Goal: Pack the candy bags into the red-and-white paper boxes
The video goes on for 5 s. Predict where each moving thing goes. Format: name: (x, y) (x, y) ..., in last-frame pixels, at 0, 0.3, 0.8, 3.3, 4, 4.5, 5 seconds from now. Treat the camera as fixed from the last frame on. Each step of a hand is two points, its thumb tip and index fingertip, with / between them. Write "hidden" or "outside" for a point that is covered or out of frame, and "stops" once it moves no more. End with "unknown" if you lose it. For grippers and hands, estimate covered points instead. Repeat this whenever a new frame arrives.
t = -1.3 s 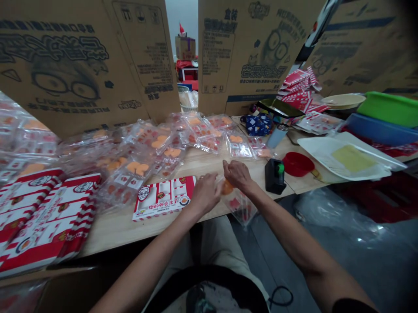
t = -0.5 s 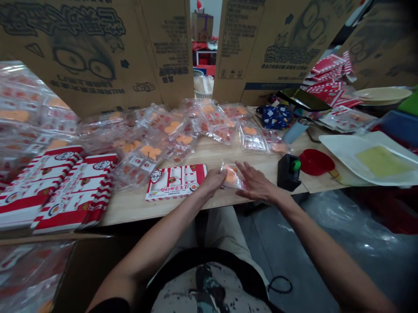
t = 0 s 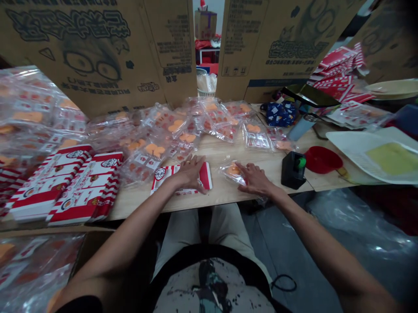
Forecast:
clear candy bag: (236, 174) (237, 154) (233, 141) (172, 125) (179, 137) (175, 142) (179, 150)
red-and-white paper box: (182, 178) (190, 170) (184, 160) (176, 169) (182, 171) stops
left hand: (209, 192)/(207, 162) (198, 191)/(199, 150) (192, 191)/(169, 135) (174, 150)/(172, 142) (177, 157)/(179, 147) (170, 156)/(163, 149) (178, 162)/(171, 148)
right hand: (239, 186)/(235, 163) (241, 175)/(237, 148) (245, 168)/(236, 132) (194, 110)/(181, 100) (196, 115)/(177, 131) (196, 116)/(191, 127) (183, 146)/(179, 142)

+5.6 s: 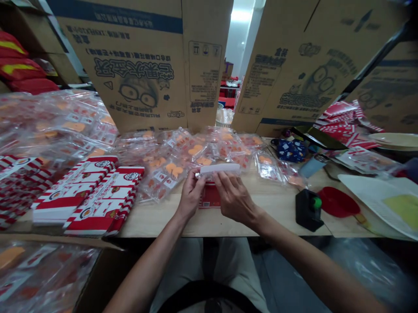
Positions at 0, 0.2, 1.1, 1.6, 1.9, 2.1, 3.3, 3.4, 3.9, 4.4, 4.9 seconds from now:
red-and-white paper box: (212, 189) (214, 187) (222, 188) (222, 188) (216, 190) (215, 191) (226, 188) (226, 191) (224, 192) (224, 198) (223, 208)
left hand: (205, 176)/(204, 171) (208, 175)/(208, 172) (216, 177)/(216, 173) (215, 179)/(208, 172) (214, 188)/(202, 183) (212, 187)/(200, 182) (214, 176)/(211, 168) (213, 177)/(213, 173) (219, 186)/(217, 179) (219, 183)/(219, 180) (216, 194)/(217, 194)
right hand: (221, 192)/(212, 175) (224, 195)/(212, 180) (239, 189)/(230, 176) (240, 192)/(228, 175) (229, 196)/(215, 180) (222, 193)/(207, 183) (247, 181)/(241, 176) (247, 181)/(245, 170) (242, 187)/(237, 180) (240, 186)/(230, 183) (242, 199)/(238, 199)

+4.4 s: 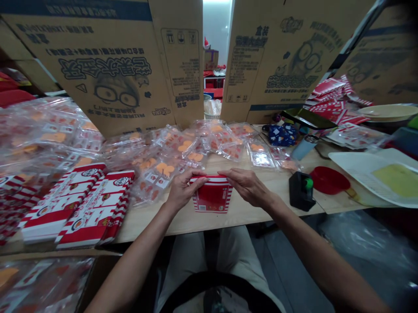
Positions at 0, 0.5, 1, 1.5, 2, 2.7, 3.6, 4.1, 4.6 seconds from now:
red-and-white paper box: (212, 193) (211, 204) (213, 203) (215, 204) (220, 204) (216, 202) (223, 203) (221, 203) (217, 197)
left hand: (205, 178)/(206, 175) (202, 191)/(203, 190) (199, 193)/(202, 186) (198, 199)/(206, 196) (213, 198)/(221, 194) (208, 199)/(219, 194) (216, 197)/(224, 196) (215, 200)/(222, 195) (213, 193)/(218, 188)
right hand: (228, 179)/(217, 177) (229, 192)/(225, 193) (233, 196)/(229, 193) (236, 198)/(234, 202) (237, 197)/(241, 199) (236, 195)/(229, 195) (238, 200)/(235, 199) (237, 203)/(227, 204) (233, 200)/(227, 189)

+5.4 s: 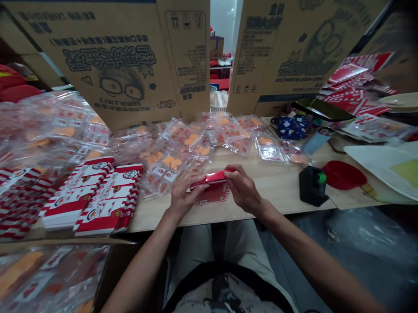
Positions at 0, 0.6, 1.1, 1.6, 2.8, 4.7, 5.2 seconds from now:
red-and-white paper box: (211, 187) (289, 176) (315, 180) (317, 179) (257, 182) (35, 188) outside
left hand: (206, 186)/(206, 179) (229, 173)/(233, 169) (235, 173)/(237, 169) (236, 173)/(239, 169) (238, 176)/(239, 174) (129, 182)/(100, 166) outside
right hand: (231, 181)/(223, 178) (274, 174)/(267, 161) (318, 179)/(314, 183) unknown

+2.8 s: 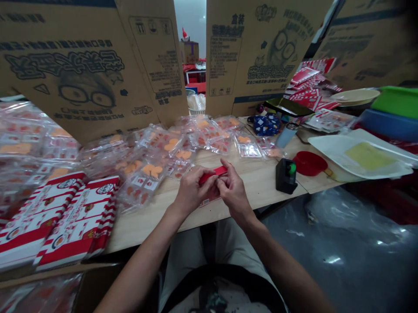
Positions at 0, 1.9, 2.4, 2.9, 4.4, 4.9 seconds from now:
red-and-white paper box: (212, 184) (34, 197) outside outside outside outside
red-and-white paper box: (80, 220) (80, 220) (80, 220) (80, 220) (17, 196) (179, 184)
left hand: (214, 178)/(215, 176) (98, 200)/(61, 186) outside outside (68, 191)/(66, 188) (172, 176)/(179, 161)
right hand: (215, 181)/(221, 160) (192, 206)/(191, 179) unknown

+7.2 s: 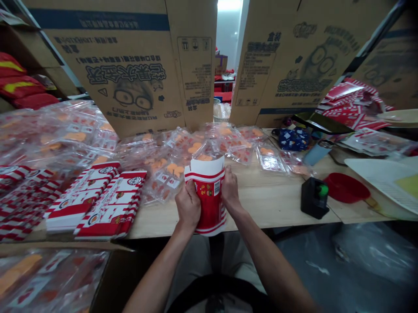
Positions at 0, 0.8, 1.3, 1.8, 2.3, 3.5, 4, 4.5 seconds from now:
red-and-white paper box: (208, 197) (214, 243) (215, 246) (214, 249) (214, 252) (223, 223) (244, 185) (252, 187)
left hand: (189, 181)/(195, 190) (196, 203)/(196, 201) (200, 203)/(201, 198) (204, 211)/(204, 209) (203, 208)/(203, 205) (219, 195)/(216, 189) (234, 181)/(237, 178) (247, 183)/(245, 182)
right hand: (229, 164)/(219, 179) (227, 200)/(225, 198) (226, 204)/(220, 198) (224, 211)/(222, 213) (225, 214)/(225, 211) (262, 195)/(256, 188) (318, 194)/(319, 197) (315, 209)/(315, 211)

